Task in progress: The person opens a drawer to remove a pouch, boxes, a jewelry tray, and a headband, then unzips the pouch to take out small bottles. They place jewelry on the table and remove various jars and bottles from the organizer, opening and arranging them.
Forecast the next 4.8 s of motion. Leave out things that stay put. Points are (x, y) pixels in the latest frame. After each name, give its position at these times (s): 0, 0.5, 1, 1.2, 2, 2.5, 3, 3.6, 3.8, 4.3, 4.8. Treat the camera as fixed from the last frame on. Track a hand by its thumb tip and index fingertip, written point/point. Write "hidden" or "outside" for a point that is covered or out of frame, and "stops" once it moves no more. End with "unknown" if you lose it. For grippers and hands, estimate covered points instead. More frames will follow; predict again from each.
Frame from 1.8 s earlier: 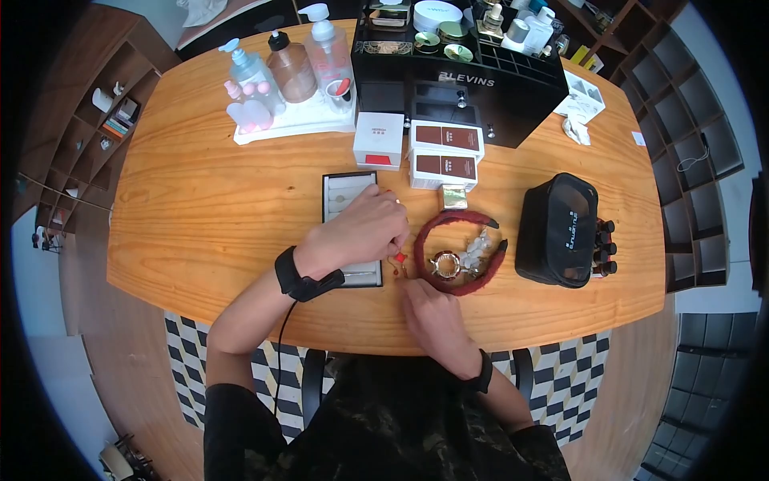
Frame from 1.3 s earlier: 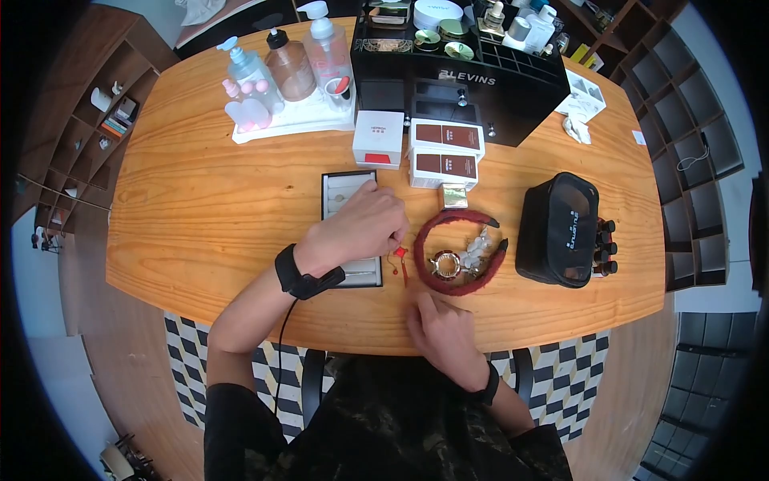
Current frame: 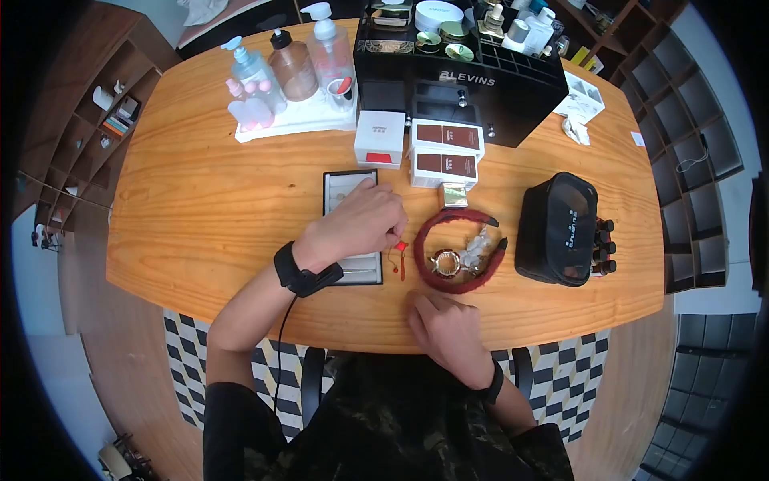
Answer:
slim silver hair clip: (359, 269) (359, 269) (359, 269) (359, 269) (356, 273) (384, 318) (403, 294) (413, 279) (416, 281) (409, 286) (412, 286)
left hand: (390, 241)/(389, 238) (392, 241)/(390, 238) (391, 242)/(388, 238) (392, 243)/(388, 237) (338, 278)/(334, 273) (364, 320)/(360, 313) (352, 246)/(344, 240) (338, 209)/(333, 208) stops
right hand: (416, 312)/(414, 286) (413, 313)/(414, 300) (411, 316)/(409, 294) (413, 315)/(409, 291) (402, 316)/(401, 304) (401, 320)/(405, 300) (417, 305)/(430, 309) (418, 301)/(424, 307) (413, 305)/(420, 307) (419, 303)/(432, 313) (421, 303)/(434, 313)

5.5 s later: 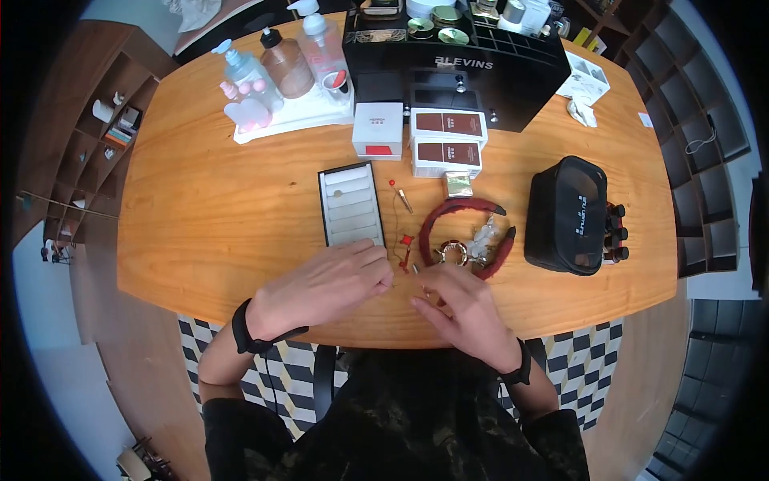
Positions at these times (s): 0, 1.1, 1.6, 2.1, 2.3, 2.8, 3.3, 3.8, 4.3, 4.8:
small ring: (338, 192) hidden hidden hidden (333, 199) (394, 266) (390, 233) (387, 207) stops
left hand: (381, 289)/(373, 282) (334, 193)/(332, 188) (312, 197)/(320, 189) (317, 197)/(321, 192) (323, 208)/(323, 204) (379, 280)/(380, 271) (315, 230)/(305, 210) (323, 246)/(302, 197) (330, 246)/(312, 195) (338, 246)/(323, 194)
right hand: (418, 300)/(422, 284) (429, 204)/(429, 204) (444, 212)/(447, 206) (436, 230)/(441, 224) (434, 239)/(438, 229) (392, 269)/(388, 264) (387, 223)/(391, 221) (389, 213)/(391, 211) (390, 210)/(390, 210) (383, 216)/(393, 208)

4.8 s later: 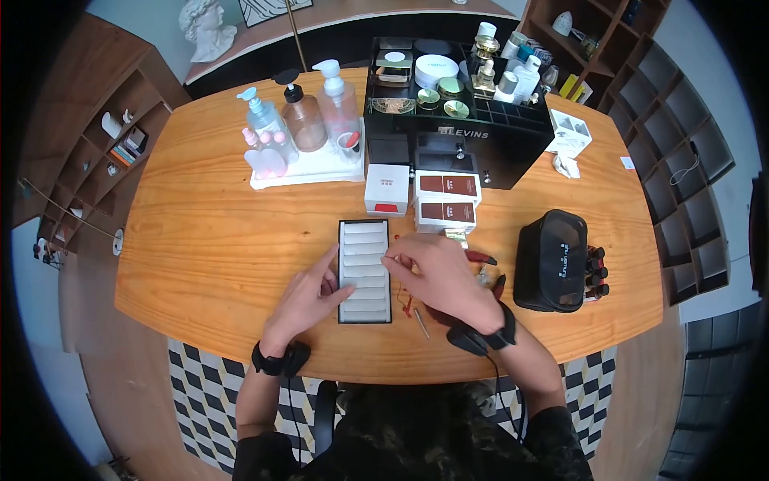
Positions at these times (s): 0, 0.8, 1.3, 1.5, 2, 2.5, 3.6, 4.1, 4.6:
square black compact with portrait lid: (393, 107) (393, 107) (393, 107) (393, 107) (393, 107) (393, 107) hidden (386, 90) (395, 70)
left hand: (350, 291)/(337, 244) (339, 277)/(326, 236) (307, 234)/(310, 221) (305, 230)/(312, 218) (282, 229)/(300, 219) (280, 229)/(299, 219) (402, 74)/(394, 70) (404, 103)/(406, 76) (376, 61)/(377, 51)
right hand: (393, 266)/(402, 260) (640, 478)/outside (679, 451)/(671, 448) (661, 379)/(641, 344) (428, 94)/(444, 98) (384, 97)/(398, 102) (395, 87)/(399, 76) (376, 115)/(400, 95) (382, 84)/(406, 58)

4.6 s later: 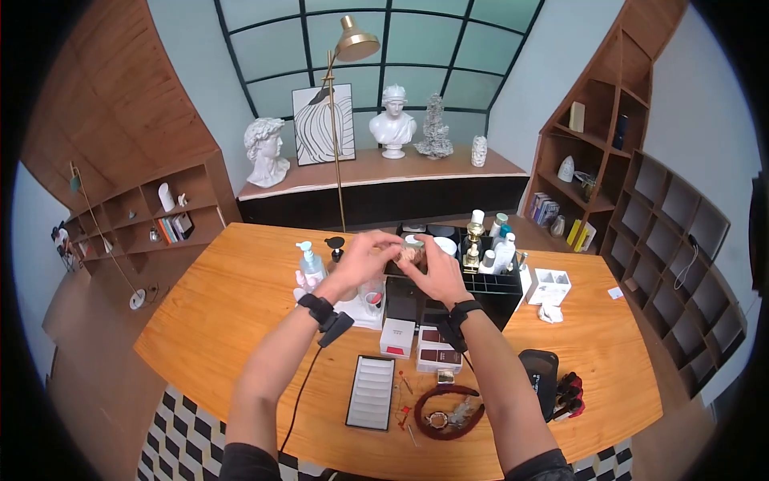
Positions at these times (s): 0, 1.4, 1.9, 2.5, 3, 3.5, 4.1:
square black compact with portrait lid: (408, 255) (324, 418) stops
left hand: (397, 249)/(398, 240) (326, 393)/(326, 384) (418, 278)/(415, 272) (439, 284)/(436, 271) (431, 277)/(426, 268) (431, 280)/(423, 261) (416, 277)/(421, 257)
right hand: (399, 265)/(416, 246) (440, 290)/(437, 264) (445, 288)/(435, 269) (456, 287)/(445, 266) (442, 285)/(437, 267) (433, 284)/(439, 263) (418, 287)/(427, 267)

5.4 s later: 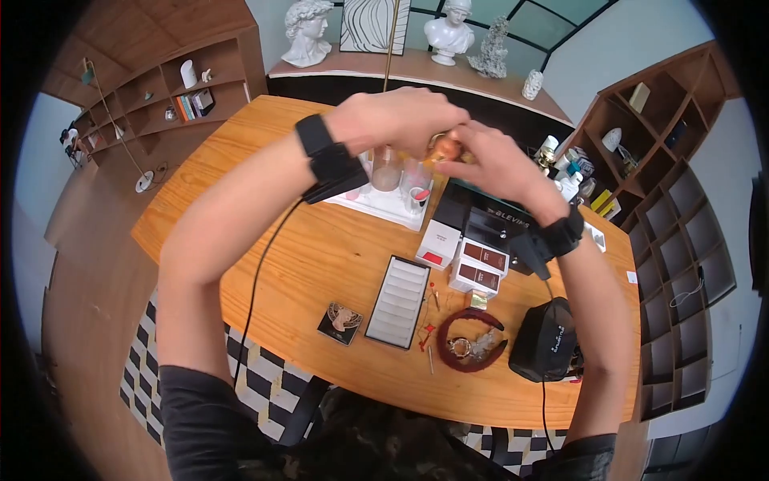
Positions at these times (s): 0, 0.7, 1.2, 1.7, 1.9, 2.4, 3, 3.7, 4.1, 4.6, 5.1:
larger gold-lidded jar: (446, 148) (338, 248) (363, 253) stops
round white jar: hidden hidden hidden (501, 155) (499, 157) (498, 162) (496, 168) (358, 267) (350, 282) (347, 285) (361, 292)
square brown compact with white circle: hidden hidden hidden hidden hidden hidden (484, 169) (331, 272) (320, 282) (318, 291) (327, 292)
left hand: (417, 152)/(464, 128) (332, 253)/(349, 235) (367, 204)/(386, 190) (479, 165)/(486, 152) (478, 166)/(483, 145) (471, 184)/(475, 176) (473, 182)/(480, 165) (322, 274)/(327, 260) (314, 288)/(325, 269) (319, 299)/(333, 277) (431, 285)/(443, 271)
right hand: (440, 169)/(450, 147) (335, 264)/(345, 241) (380, 211)/(384, 195) (499, 175)/(497, 167) (494, 180)/(491, 174) (500, 193)/(497, 184) (507, 187)/(508, 154) (370, 285)/(353, 255) (348, 300)/(346, 275) (356, 305)/(353, 287) (456, 286)/(455, 276)

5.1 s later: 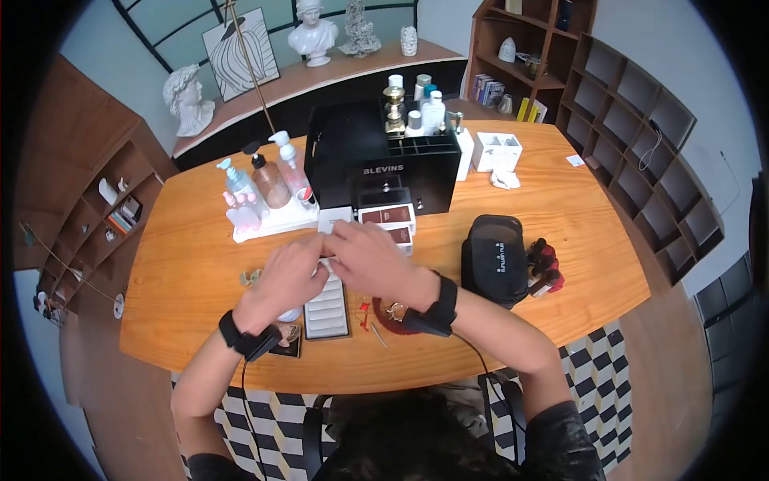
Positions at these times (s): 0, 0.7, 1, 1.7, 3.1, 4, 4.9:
small square gold bottle: (394, 119) (396, 119) (396, 115) (442, 280) (462, 314) stops
small frosted bottle with silver cap: (415, 123) (414, 122) (415, 120) (468, 276) (486, 317) stops
white lotion bottle: (434, 112) (434, 112) (434, 112) (434, 112) (434, 112) (433, 116) (471, 347)
slim gold-capped vial: hidden hidden hidden (452, 139) (440, 122) (522, 180) (516, 305)
left hand: (319, 268)/(323, 251) (398, 127)/(381, 122) (401, 125)/(385, 121) (446, 300)/(435, 279) (417, 121)/(409, 116) (436, 116)/(417, 103) (475, 358)/(461, 341)
right hand: (336, 258)/(329, 250) (417, 125)/(426, 114) (414, 118)/(418, 110) (473, 285)/(482, 268) (452, 128)/(459, 125) (532, 224)/(541, 216) (508, 316)/(515, 311)

